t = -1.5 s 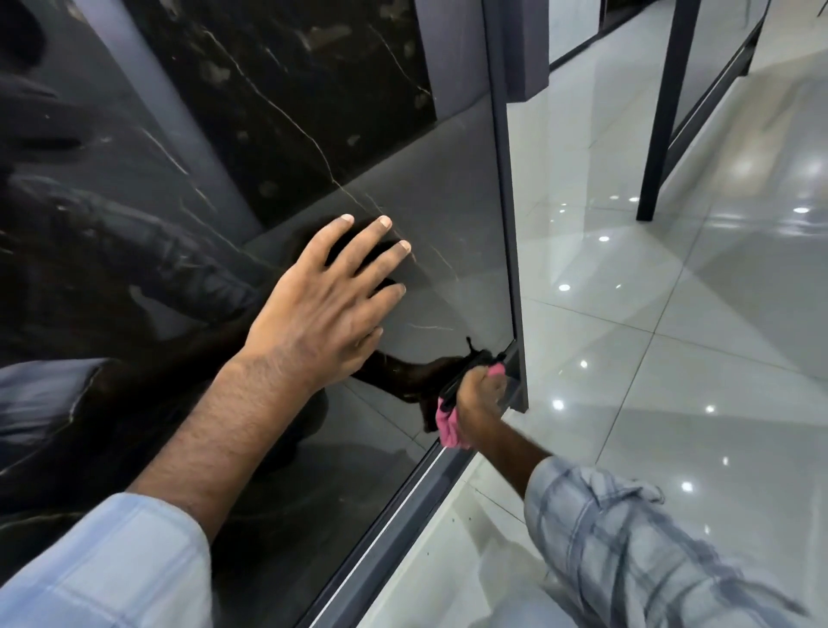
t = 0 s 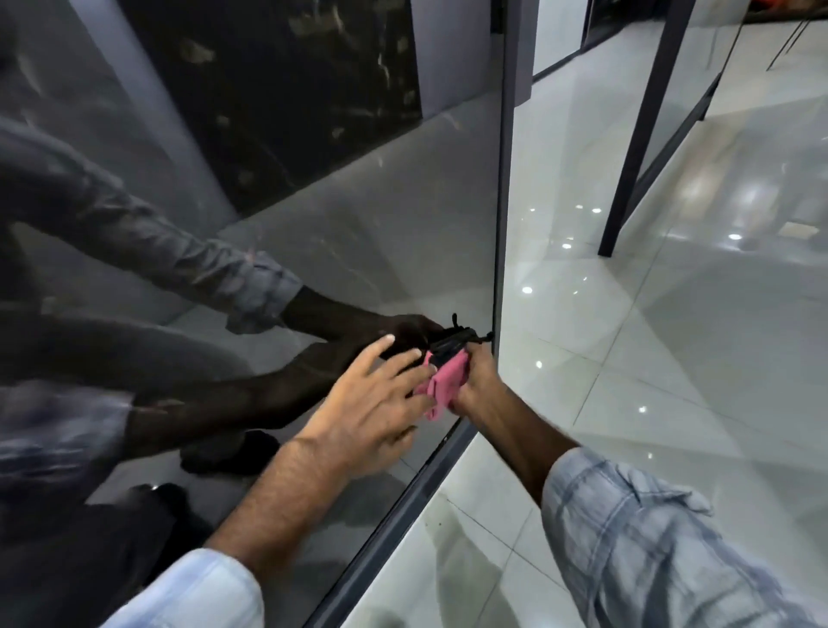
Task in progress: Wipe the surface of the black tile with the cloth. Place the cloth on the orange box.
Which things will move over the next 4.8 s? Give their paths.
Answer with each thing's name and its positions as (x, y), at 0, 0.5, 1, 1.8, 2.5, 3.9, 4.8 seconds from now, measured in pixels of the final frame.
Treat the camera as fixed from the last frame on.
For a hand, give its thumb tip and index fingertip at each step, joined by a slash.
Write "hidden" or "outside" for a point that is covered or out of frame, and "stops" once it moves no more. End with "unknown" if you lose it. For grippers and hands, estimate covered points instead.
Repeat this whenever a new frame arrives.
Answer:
pink cloth with black trim: (448, 375) (479, 327) (151, 384) hidden hidden hidden hidden
left hand: (402, 431)/(417, 399) (396, 284)/(383, 268) unknown
right hand: (469, 348)/(447, 350) (512, 275)/(491, 289) (113, 138)/(265, 199) unknown

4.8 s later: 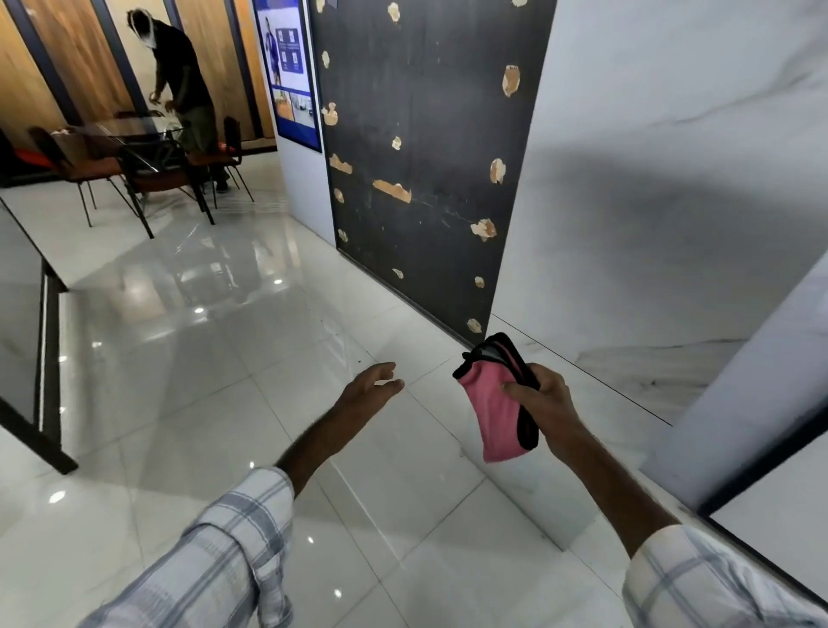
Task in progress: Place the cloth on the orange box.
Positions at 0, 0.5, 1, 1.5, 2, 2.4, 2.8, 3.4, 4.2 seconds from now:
pink cloth with black trim: (499, 399) (326, 306) (135, 300) outside outside outside outside outside hidden
left hand: (401, 381)/(397, 365) (242, 325)/(238, 315) (44, 332)/(27, 328) outside outside outside outside outside unknown
right hand: (504, 390)/(510, 389) (327, 302)/(330, 299) (134, 296)/(133, 291) outside outside outside outside outside outside

